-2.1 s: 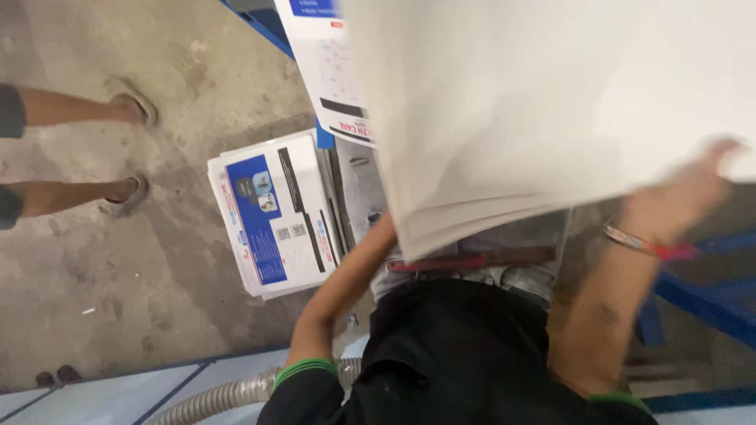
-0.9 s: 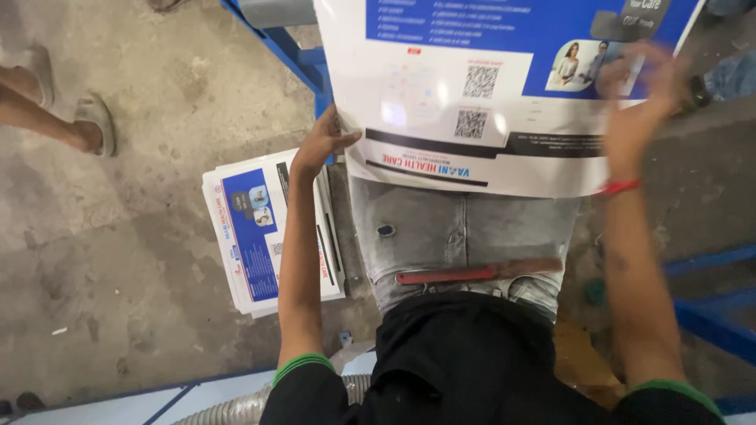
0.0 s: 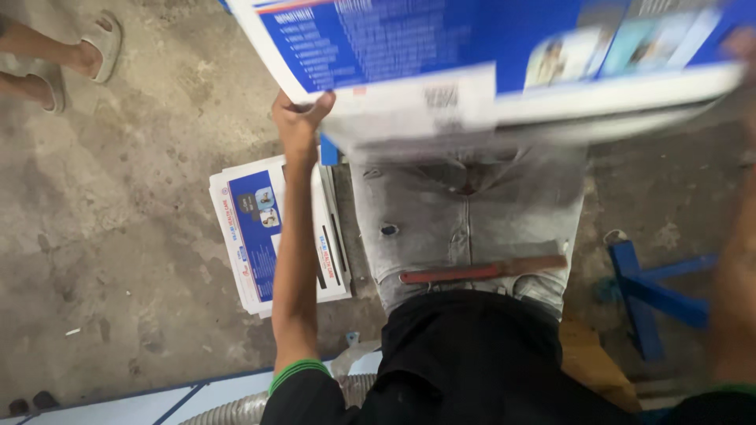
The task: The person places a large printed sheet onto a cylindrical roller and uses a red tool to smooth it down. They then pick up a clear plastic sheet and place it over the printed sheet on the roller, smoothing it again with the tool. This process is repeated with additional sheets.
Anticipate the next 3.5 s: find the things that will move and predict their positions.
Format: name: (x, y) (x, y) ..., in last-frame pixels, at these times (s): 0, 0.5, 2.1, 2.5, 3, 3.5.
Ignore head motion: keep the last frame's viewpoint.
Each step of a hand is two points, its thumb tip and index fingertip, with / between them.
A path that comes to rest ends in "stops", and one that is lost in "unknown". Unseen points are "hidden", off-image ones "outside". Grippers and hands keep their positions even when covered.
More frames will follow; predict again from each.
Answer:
stack of printed health care sheets: (490, 59) (492, 71) (540, 50) (499, 42) (500, 75) (318, 136)
left hand: (334, 96)/(323, 82) (456, 110)/(461, 85) outside (306, 67)/(297, 50) (371, 140)/(364, 127) (293, 240)/(289, 237)
right hand: (679, 80)/(706, 30) (521, 128)/(436, 108) (587, 113)/(584, 105) (685, 108)/(698, 107) (629, 148)/(644, 130) unknown

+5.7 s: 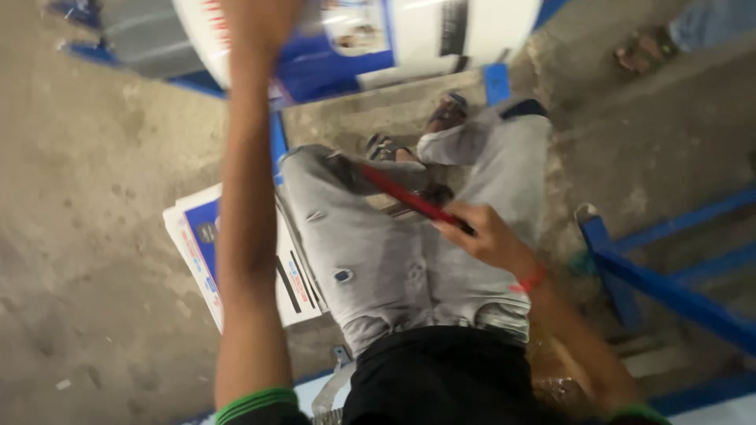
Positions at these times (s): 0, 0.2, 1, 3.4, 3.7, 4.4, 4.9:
red long-bladed knife: (413, 201) (424, 128) (414, 140) (443, 71) (384, 90) (340, 151) (413, 130)
roll of laminated printed sheets: hidden (342, 16) outside hidden outside outside outside
right hand: (440, 229)/(442, 225) (406, 174)/(406, 172) (398, 174)/(394, 178) (454, 55)/(429, 82) (395, 57)/(380, 92) (312, 89)/(323, 125) (414, 120)/(414, 153)

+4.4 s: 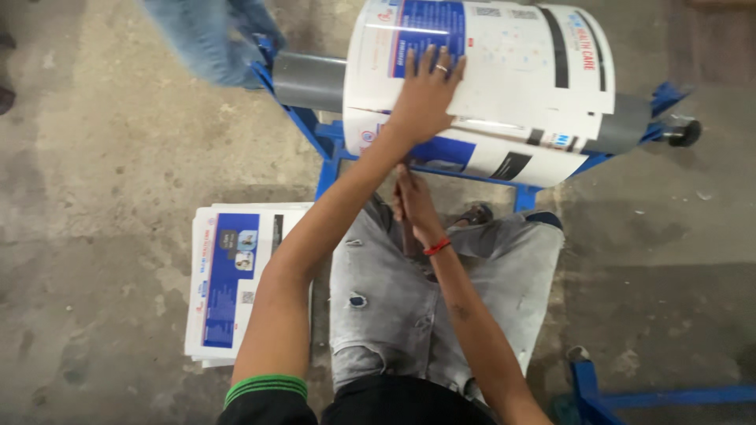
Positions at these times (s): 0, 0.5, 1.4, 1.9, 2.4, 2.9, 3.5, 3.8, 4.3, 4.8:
red long-bladed knife: (406, 207) (459, 215) (467, 212) (506, 192) (551, 170) (524, 221) (469, 174) (449, 195) (485, 203) (484, 207)
roll of laminated printed sheets: (478, 89) (461, 98) (458, 95) (447, 95) (439, 94) (455, 91) (461, 100) stops
left hand: (459, 116)/(463, 51) (478, 38)/(468, 23) (443, 84)/(452, 35) (433, 97)/(443, 49) (434, 64)/(447, 30) (451, 59)/(456, 30) (446, 83)/(459, 41) (435, 117)/(451, 67) (433, 101)/(443, 67) (432, 68)/(451, 32)
right hand: (398, 159)/(393, 186) (460, 209)/(451, 236) (468, 198)/(454, 221) outside (562, 183)/(534, 193) (526, 216)/(513, 220) (478, 150)/(485, 143) (449, 162)/(450, 162) (482, 183)/(480, 179) (480, 205)/(478, 205)

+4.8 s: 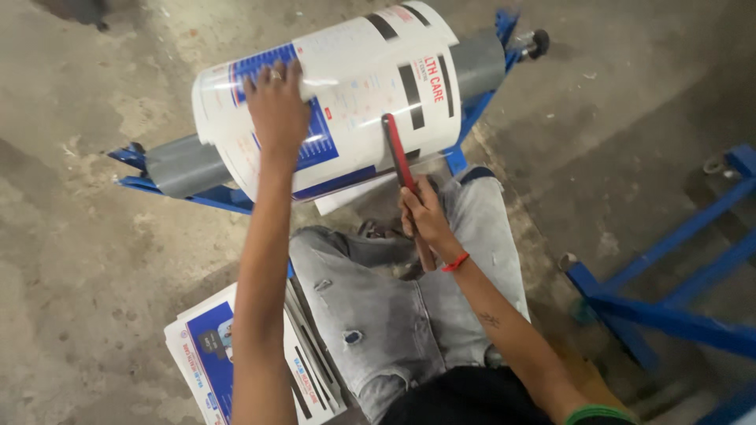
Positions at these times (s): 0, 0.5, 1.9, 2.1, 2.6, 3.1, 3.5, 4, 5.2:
red long-bladed knife: (408, 189) (439, 133) (429, 177) (423, 153) (381, 204) (400, 191) (419, 171) (411, 221) hidden
left hand: (292, 94)/(290, 55) (298, 117)/(289, 71) (303, 119)/(295, 80) (299, 122)/(292, 82) (323, 126)/(285, 82) (277, 74)/(273, 44) (314, 139)/(307, 101) (314, 131)/(309, 98) (290, 295)/(256, 288)
right hand: (403, 189)/(402, 189) (445, 118)/(446, 124) (427, 155)/(426, 161) (429, 130)/(427, 138) (384, 155)/(390, 163) (398, 185)/(398, 190) (433, 141)/(429, 152) (415, 206)/(413, 210) (514, 226)/(504, 220)

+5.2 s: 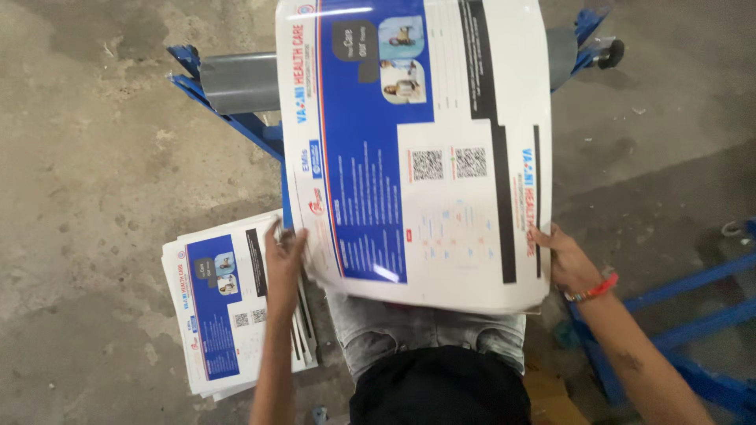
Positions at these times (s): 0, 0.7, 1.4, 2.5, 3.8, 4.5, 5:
red long-bladed knife: hidden (476, 309) (476, 309) (476, 309) (476, 309) (464, 301) (491, 300)
stack of printed health care sheets: (416, 153) (407, 142) (382, 151) (342, 183) (454, 129) (368, 137) (360, 142)
left hand: (305, 237)/(272, 222) (239, 286)/(300, 233) (353, 263)/(357, 252) (176, 358)/(180, 351) (324, 121)/(287, 104) (425, 235)/(426, 227) (430, 228)/(435, 210)
right hand: (533, 230)/(522, 223) (526, 224)/(515, 219) (491, 90)/(474, 89) (459, 112)/(447, 110) (540, 194)/(573, 168) (471, 335)/(474, 303) (507, 334)/(511, 314)

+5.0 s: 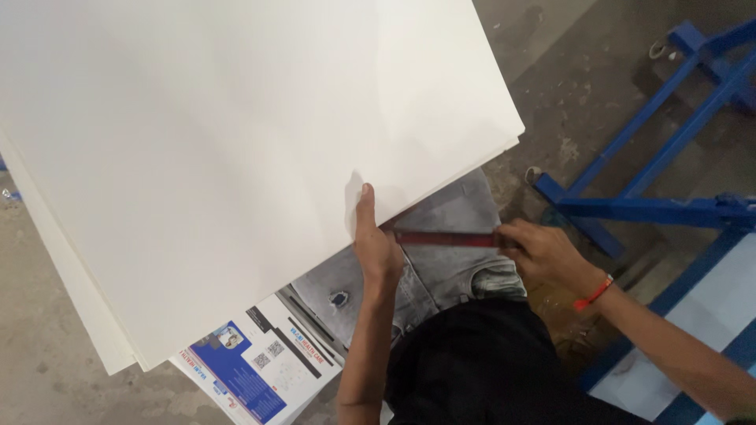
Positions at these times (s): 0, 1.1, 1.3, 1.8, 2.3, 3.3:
red long-bladed knife: (467, 240) (535, 79) (518, 62) outside outside (469, 222)
stack of printed health care sheets: (254, 148) (265, 143) (263, 147) (313, 154) (262, 77) (239, 110)
left hand: (375, 198)/(372, 176) (376, 238)/(373, 220) (374, 238)/(385, 222) (349, 259)/(370, 253) (315, 195)/(327, 193) (314, 207)/(314, 195)
right hand: (499, 254)/(495, 234) (513, 95)/(520, 65) (499, 81)/(509, 49) outside (540, 8)/outside (484, 222)/(481, 214)

